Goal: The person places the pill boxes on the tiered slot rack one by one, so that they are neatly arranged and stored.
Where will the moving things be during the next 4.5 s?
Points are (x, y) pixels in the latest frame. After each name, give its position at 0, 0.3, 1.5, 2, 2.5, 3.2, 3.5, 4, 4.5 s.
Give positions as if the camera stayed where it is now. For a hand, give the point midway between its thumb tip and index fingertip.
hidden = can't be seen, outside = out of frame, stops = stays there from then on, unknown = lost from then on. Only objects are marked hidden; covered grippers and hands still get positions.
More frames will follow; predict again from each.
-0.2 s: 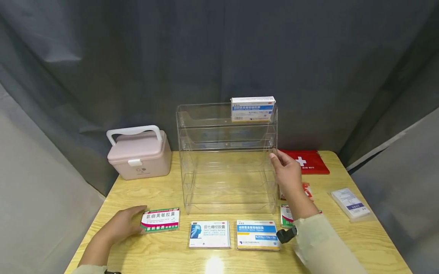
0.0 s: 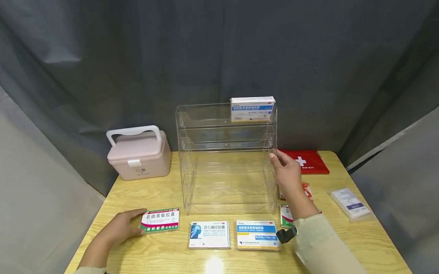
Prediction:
white, green and red pill box: (160, 221) (160, 221) (154, 203) (156, 136) (190, 88) (204, 108) (203, 112) stops
left hand: (156, 218) (156, 217) (144, 202) (144, 150) (173, 103) (190, 105) stops

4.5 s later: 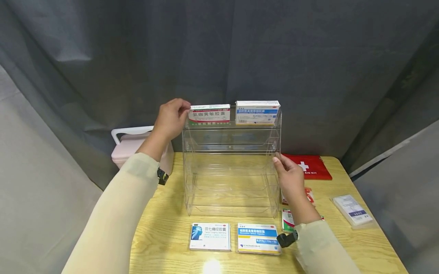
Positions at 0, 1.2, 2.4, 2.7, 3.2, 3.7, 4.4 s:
left hand: (196, 110) (193, 144) (194, 151) stops
right hand: (280, 154) (280, 154) (282, 157) (301, 173) (314, 191) (311, 194) (316, 194)

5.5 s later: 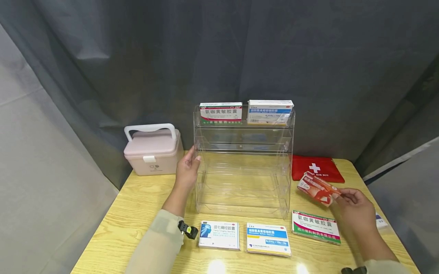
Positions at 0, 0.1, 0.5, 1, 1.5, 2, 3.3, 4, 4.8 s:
red and orange pill box: (318, 189) (322, 182) (326, 159) (265, 142) (229, 132) (220, 136) stops
right hand: (338, 190) (344, 186) (350, 167) (291, 145) (251, 133) (240, 131) (238, 130) (292, 172) (328, 224)

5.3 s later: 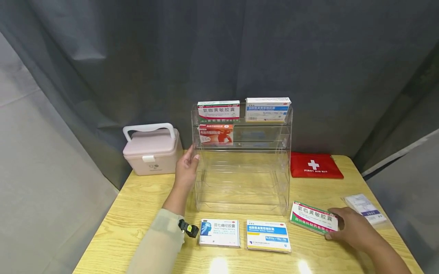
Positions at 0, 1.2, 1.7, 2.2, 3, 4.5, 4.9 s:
white, green and red pill box: (314, 218) (327, 202) (311, 151) (271, 119) (263, 132) (260, 136) (260, 136)
right hand: (329, 221) (349, 206) (335, 160) (298, 125) (288, 128) (285, 132) (286, 136)

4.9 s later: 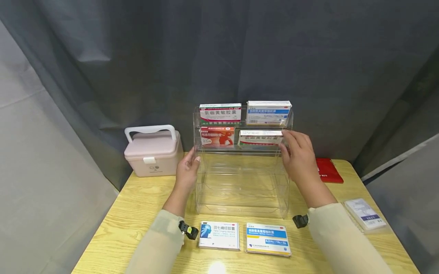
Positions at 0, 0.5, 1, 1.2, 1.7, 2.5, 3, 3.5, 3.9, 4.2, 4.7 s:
white and blue pill box: (268, 239) (268, 239) (268, 239) (268, 238) (269, 238) (270, 238) (270, 238) (279, 216) (264, 179) (242, 153) (225, 152)
right hand: (286, 139) (288, 211) (285, 235) (283, 235) (282, 237) (286, 231) (289, 230) (299, 213) (286, 183) (265, 158) (246, 152)

